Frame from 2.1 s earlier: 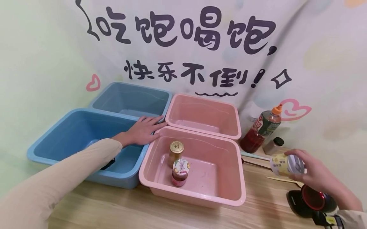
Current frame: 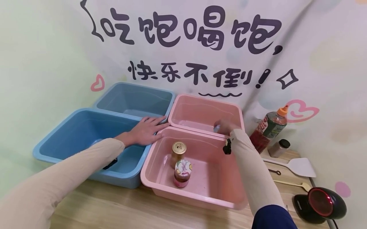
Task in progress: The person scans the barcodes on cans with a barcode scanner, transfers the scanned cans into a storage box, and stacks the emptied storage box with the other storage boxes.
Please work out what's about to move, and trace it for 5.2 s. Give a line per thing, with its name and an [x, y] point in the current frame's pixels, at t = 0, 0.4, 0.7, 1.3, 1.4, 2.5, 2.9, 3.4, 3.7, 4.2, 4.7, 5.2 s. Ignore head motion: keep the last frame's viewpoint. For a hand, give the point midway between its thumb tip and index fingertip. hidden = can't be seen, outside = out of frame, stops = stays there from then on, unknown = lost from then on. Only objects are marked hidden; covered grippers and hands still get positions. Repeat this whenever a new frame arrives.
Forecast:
pink-label jar with patterned lid: [182, 174] [182, 174] [182, 174] [182, 174] [182, 174] [182, 174] [182, 174] [182, 174] [182, 174] [181, 176] [185, 177] [196, 165]
right hand: [215, 130] [215, 132] [215, 133] [216, 132] [215, 131] [205, 120] [193, 136] [183, 161] [179, 170] [177, 173] [183, 174] [200, 161]

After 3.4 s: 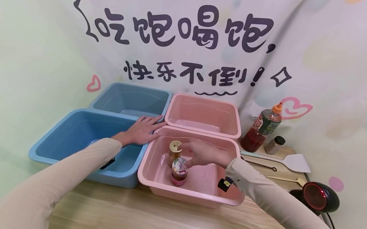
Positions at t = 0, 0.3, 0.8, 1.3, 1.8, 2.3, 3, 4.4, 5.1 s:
pink-label jar with patterned lid: [179, 172] [179, 172] [178, 174] [182, 176] [193, 163] [213, 153] [260, 149] [303, 192] [306, 193]
right hand: [179, 159] [176, 168] [174, 171] [179, 172] [196, 159] [216, 148] [263, 146] [309, 192] [311, 189]

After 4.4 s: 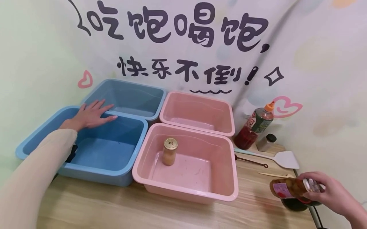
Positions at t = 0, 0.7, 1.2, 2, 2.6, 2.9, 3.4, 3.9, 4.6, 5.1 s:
pink-label jar with patterned lid: [294, 188] [296, 188] [296, 190] [298, 182] [299, 183] [297, 185] [295, 175] [278, 152] [240, 126] [212, 112]
right hand: [299, 187] [301, 185] [302, 179] [310, 170] [310, 172] [306, 174] [303, 164] [282, 140] [241, 114] [212, 100]

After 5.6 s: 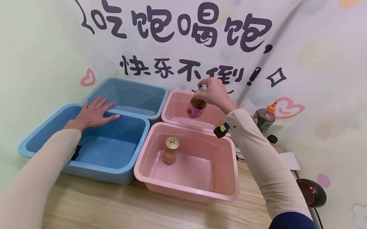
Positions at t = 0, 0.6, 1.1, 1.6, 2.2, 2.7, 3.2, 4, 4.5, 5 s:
pink-label jar with patterned lid: [197, 103] [172, 96] [155, 96] [149, 105] [145, 109] [144, 109] [144, 109] hidden hidden [149, 112]
right hand: [195, 91] [168, 86] [150, 85] [145, 97] [141, 105] [142, 107] [142, 108] [143, 112] [141, 106] [143, 100]

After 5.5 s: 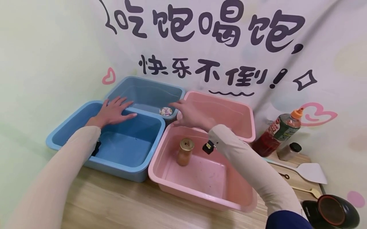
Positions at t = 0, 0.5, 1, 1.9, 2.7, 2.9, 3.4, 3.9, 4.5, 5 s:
gold-lid bottle with yellow label: [185, 152] [185, 152] [184, 153] [185, 156] [212, 143] [226, 142] [266, 149] [302, 173] [318, 196] [325, 204]
right hand: [169, 115] [174, 138] [177, 150] [181, 152] [214, 139] [229, 137] [274, 148] [314, 172] [330, 194] [336, 202]

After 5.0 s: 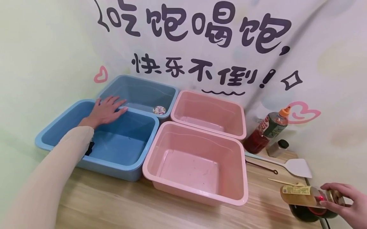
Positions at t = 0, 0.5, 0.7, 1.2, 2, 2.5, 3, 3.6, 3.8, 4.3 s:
gold-lid bottle with yellow label: [310, 196] [301, 173] [288, 154] [237, 117] [197, 103] [180, 97] [159, 95] [145, 101] [143, 102] [143, 104]
right hand: [319, 194] [307, 172] [297, 153] [243, 113] [199, 97] [181, 90] [159, 88] [143, 94] [140, 98] [138, 102]

